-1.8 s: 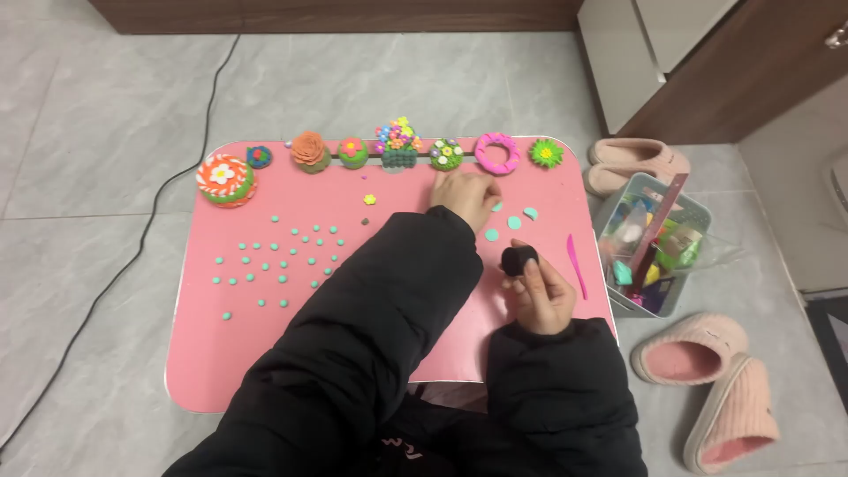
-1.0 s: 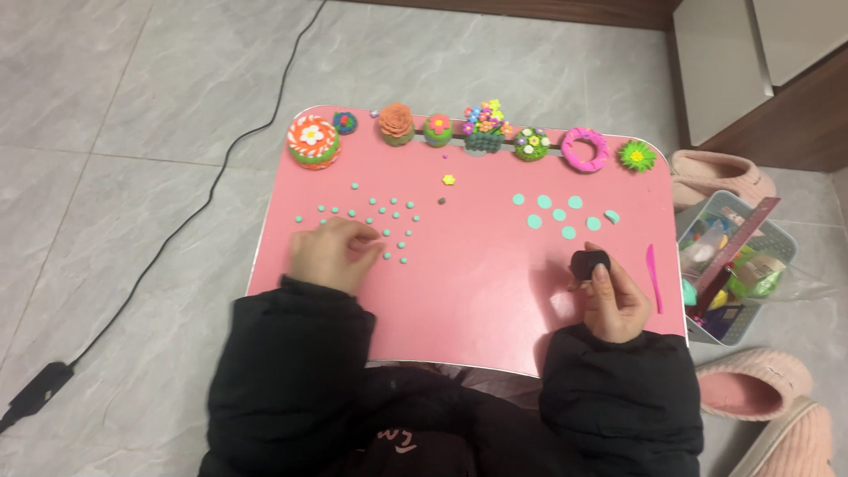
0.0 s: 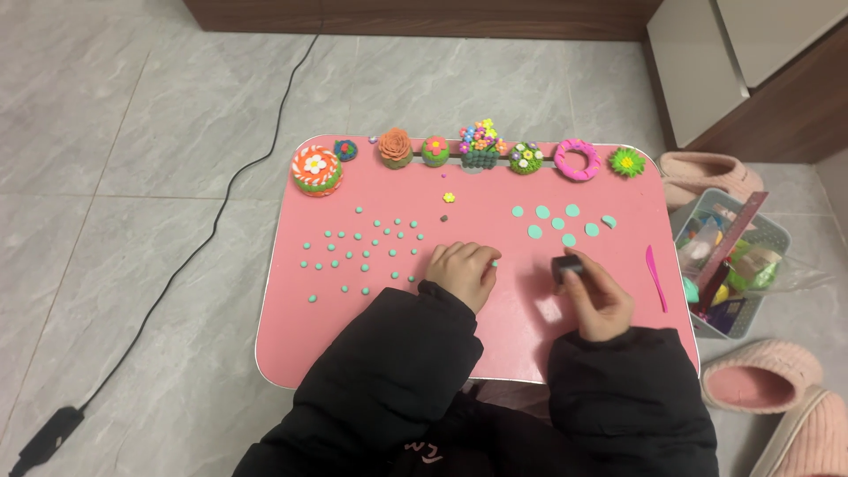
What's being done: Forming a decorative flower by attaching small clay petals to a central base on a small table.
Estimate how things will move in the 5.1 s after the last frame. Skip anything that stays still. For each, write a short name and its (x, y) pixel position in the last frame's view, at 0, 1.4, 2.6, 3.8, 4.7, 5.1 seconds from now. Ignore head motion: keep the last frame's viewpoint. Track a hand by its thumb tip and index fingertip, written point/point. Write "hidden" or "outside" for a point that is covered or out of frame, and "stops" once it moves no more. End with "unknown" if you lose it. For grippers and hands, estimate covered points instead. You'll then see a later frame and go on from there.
black round cap: (567, 269) (499, 249) (506, 259) (595, 247) (579, 247) (578, 249)
mint clay piece: (494, 264) hidden (498, 264) (514, 234) (506, 230) (506, 230)
left hand: (490, 268)/(496, 259) (475, 247)/(475, 233) (495, 258)/(488, 256) (508, 231)/(504, 229) (354, 274)/(354, 264) (388, 285)/(390, 277)
right hand: (564, 277)/(570, 255) (486, 262)/(503, 233) (522, 262)/(505, 249) (614, 249)/(591, 244) (599, 249)/(584, 241) (600, 250)/(581, 241)

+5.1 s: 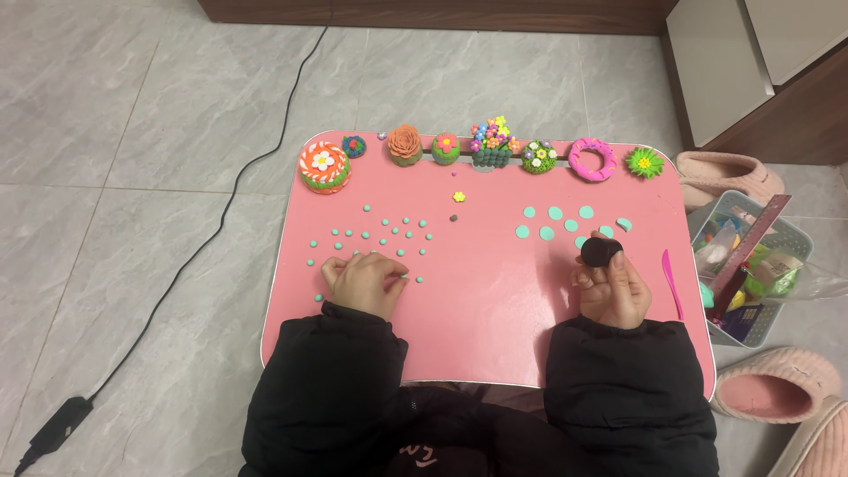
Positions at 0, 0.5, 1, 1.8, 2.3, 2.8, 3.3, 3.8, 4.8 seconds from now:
black round cap: (600, 252) (595, 253) (582, 254) (521, 262) (515, 264) (519, 259) (533, 251) stops
mint clay piece: (404, 277) (478, 269) (518, 270) hidden hidden hidden (528, 252) stops
left hand: (400, 282)/(402, 274) (479, 271)/(479, 266) (512, 271)/(516, 266) (498, 254)/(498, 246) (505, 260)/(508, 257) (513, 250)/(509, 236) (525, 252)/(522, 242) (523, 252)/(519, 244) (528, 261)/(521, 255)
right hand: (623, 254)/(603, 244) (616, 256)/(601, 244) (596, 259)/(590, 244) (508, 270)/(526, 243) (503, 272)/(513, 246) (503, 265)/(519, 241) (555, 246)/(528, 256) (557, 245)/(526, 259) (550, 241)/(528, 264)

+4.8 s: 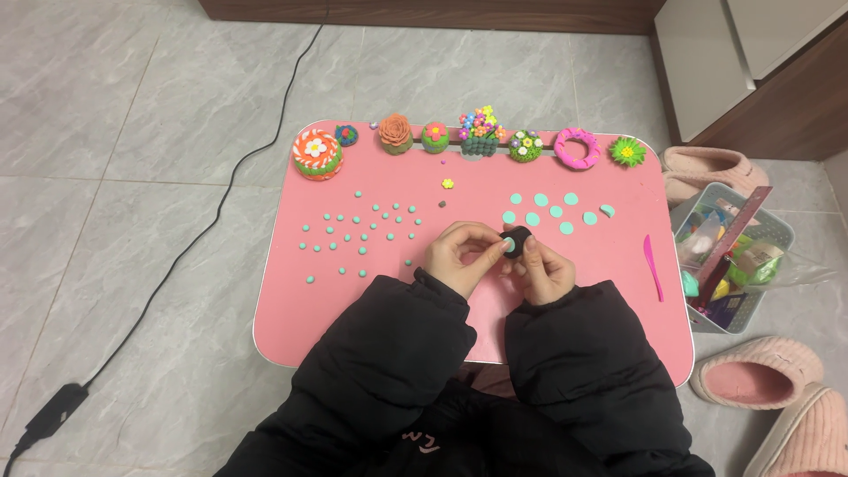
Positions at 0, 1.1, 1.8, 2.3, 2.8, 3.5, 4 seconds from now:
black round cap: (515, 241) (606, 241) (598, 246) (594, 251) (531, 261) (509, 264) (524, 246)
mint clay piece: (509, 245) (545, 236) stops
mint clay piece: (391, 237) hidden hidden (491, 263) (508, 269) (512, 258) (516, 250)
left hand: (506, 246)/(499, 240) (452, 224)/(452, 218) (386, 243)/(387, 234) (483, 268)/(492, 261) (504, 278)/(511, 261) (477, 256)/(483, 223) (483, 247)/(489, 234)
right hand: (526, 226)/(506, 249) (625, 241)/(609, 234) (616, 248)/(604, 235) (601, 253)/(601, 240) (517, 269)/(531, 240) (499, 276)/(510, 249) (526, 250)/(521, 235)

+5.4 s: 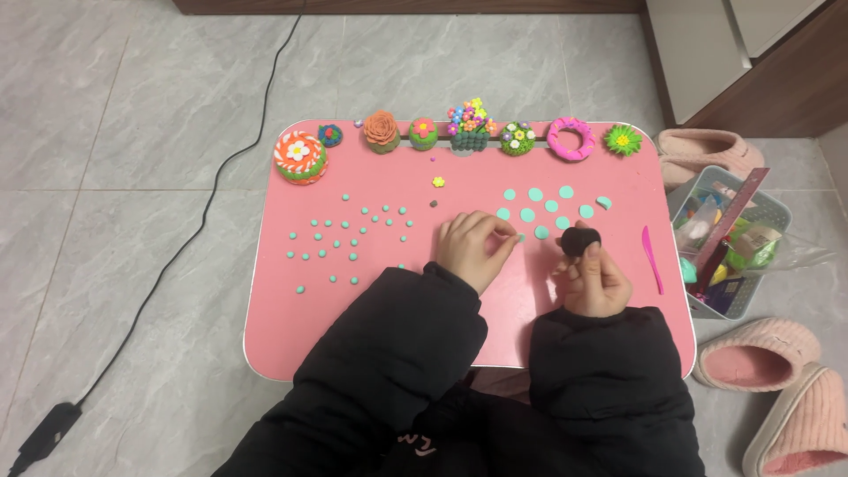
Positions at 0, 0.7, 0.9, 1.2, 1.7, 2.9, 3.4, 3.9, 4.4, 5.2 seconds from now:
black round cap: (579, 241) (572, 242) (567, 241) (568, 242) (522, 253) (518, 259) (518, 261) (537, 258) (645, 261) (632, 249)
mint clay piece: (352, 257) (352, 257) (349, 253) (403, 255) (495, 260) (513, 261) (511, 266) (527, 272) (596, 236) (587, 238)
left hand: (514, 240)/(511, 236) (343, 251)/(335, 245) (350, 257)/(341, 253) (420, 251)/(416, 247) (496, 268)/(494, 251) (490, 263)/(489, 253) (509, 267)/(501, 262) (520, 271)/(515, 267) (587, 236)/(588, 232) (314, 294)/(303, 285)
right hand: (595, 246)/(577, 243) (590, 246)/(577, 233) (584, 244)/(573, 228) (581, 247)/(574, 228) (510, 265)/(530, 234) (537, 258)/(514, 261) (534, 265)/(514, 255) (557, 261)/(542, 251) (671, 268)/(643, 251) (658, 260)/(632, 239)

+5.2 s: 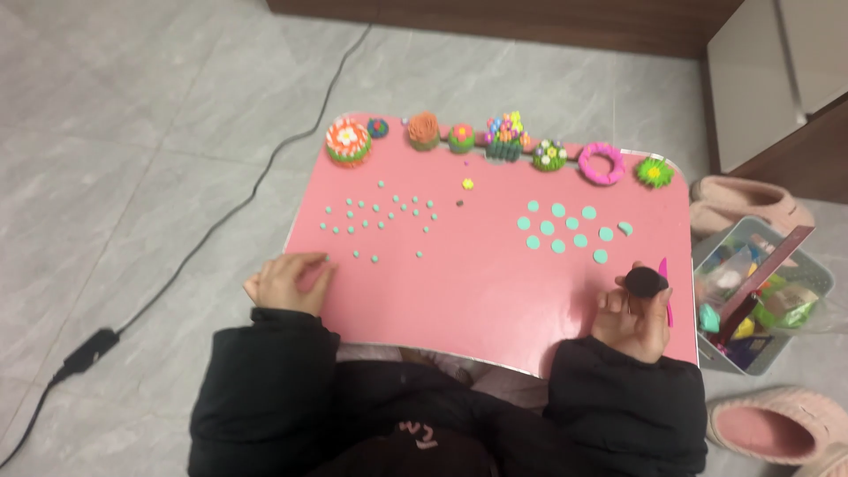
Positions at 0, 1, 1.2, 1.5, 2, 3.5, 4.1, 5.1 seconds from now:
black round cap: (644, 282) (637, 296) (618, 297) (594, 292) (520, 270) (512, 267) (498, 275) (510, 287)
mint clay piece: (364, 225) (451, 260) (471, 268) (501, 280) (498, 269) hidden hidden (502, 284)
left hand: (331, 268)/(323, 257) (384, 235)/(380, 232) (397, 234)/(399, 231) (501, 284)/(511, 272) (497, 287)/(502, 259) (478, 261)/(477, 247) (454, 267)/(461, 254) (501, 291)/(494, 277)
right hand: (669, 297)/(646, 273) (665, 306)/(649, 283) (638, 308)/(622, 291) (606, 300)/(603, 284) (507, 279)/(526, 253) (499, 278)/(523, 252) (485, 288)/(504, 263) (522, 294)/(506, 268)

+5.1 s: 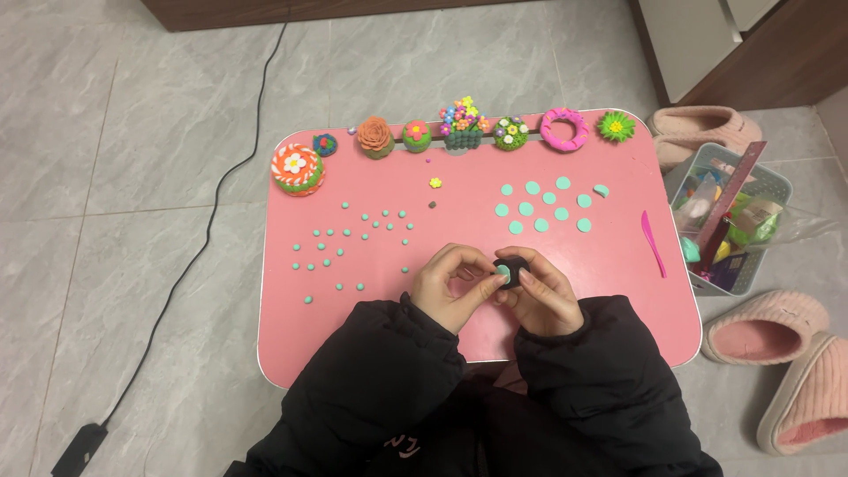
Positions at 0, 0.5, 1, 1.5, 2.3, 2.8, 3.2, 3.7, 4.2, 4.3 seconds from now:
black round cap: (510, 270) (527, 270) (566, 256) (570, 257) (560, 259) (564, 262) (565, 260) (545, 248) (502, 253) (501, 253)
mint clay piece: (504, 272) (522, 274) (493, 229) (478, 225) stops
mint clay piece: (359, 286) (359, 286) (359, 286) (359, 286) (359, 286) (364, 285) (423, 273) (498, 257) hidden hidden
left hand: (505, 279)/(495, 267) (521, 275)/(511, 269) (486, 231)/(486, 225) (400, 237)/(395, 225) (304, 286)/(296, 277) (373, 289)/(364, 278) (444, 282)/(439, 278) (499, 260)/(506, 248) (486, 247)/(486, 232) (493, 247)/(487, 235)
right hand: (525, 275)/(501, 252) (541, 274)/(517, 250) (585, 259)/(563, 238) (589, 261)/(567, 238) (575, 261)/(566, 242) (584, 261)/(566, 244) (575, 264)/(569, 242) (541, 252)/(554, 224) (492, 260)/(499, 234) (490, 263)/(496, 235)

